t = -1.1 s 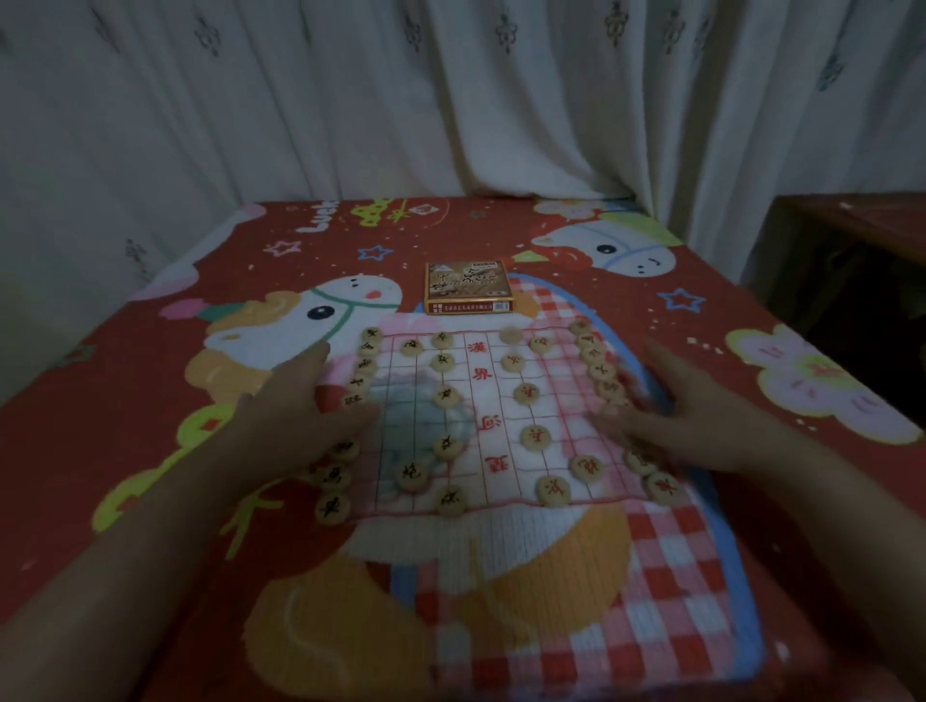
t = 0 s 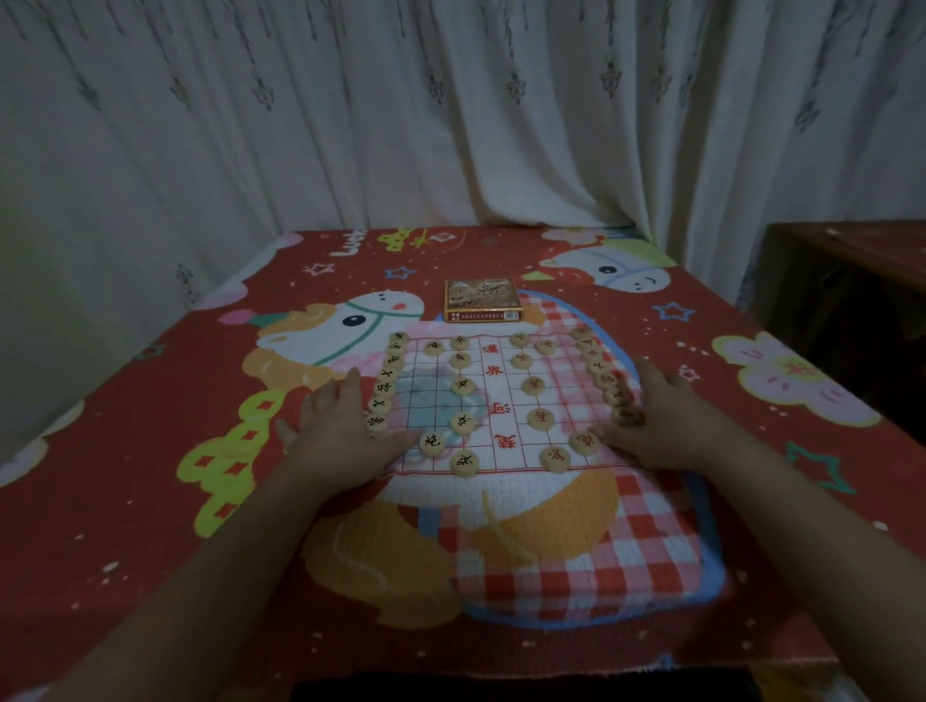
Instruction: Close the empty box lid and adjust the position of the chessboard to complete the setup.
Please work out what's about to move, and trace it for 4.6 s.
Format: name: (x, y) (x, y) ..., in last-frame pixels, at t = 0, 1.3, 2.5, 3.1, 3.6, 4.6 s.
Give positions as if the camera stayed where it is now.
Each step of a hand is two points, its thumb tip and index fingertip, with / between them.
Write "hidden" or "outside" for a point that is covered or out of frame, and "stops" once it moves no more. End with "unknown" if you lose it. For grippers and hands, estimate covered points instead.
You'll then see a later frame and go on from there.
left hand: (421, 424)/(351, 364) (358, 454)/(311, 396) (408, 420)/(411, 375) (450, 490)/(460, 468) (387, 380)/(384, 358) (348, 372)/(348, 354)
right hand: (590, 430)/(640, 355) (374, 519)/(377, 451) (604, 426)/(618, 378) (673, 475)/(636, 445) (638, 370)/(638, 355) (660, 341)/(654, 344)

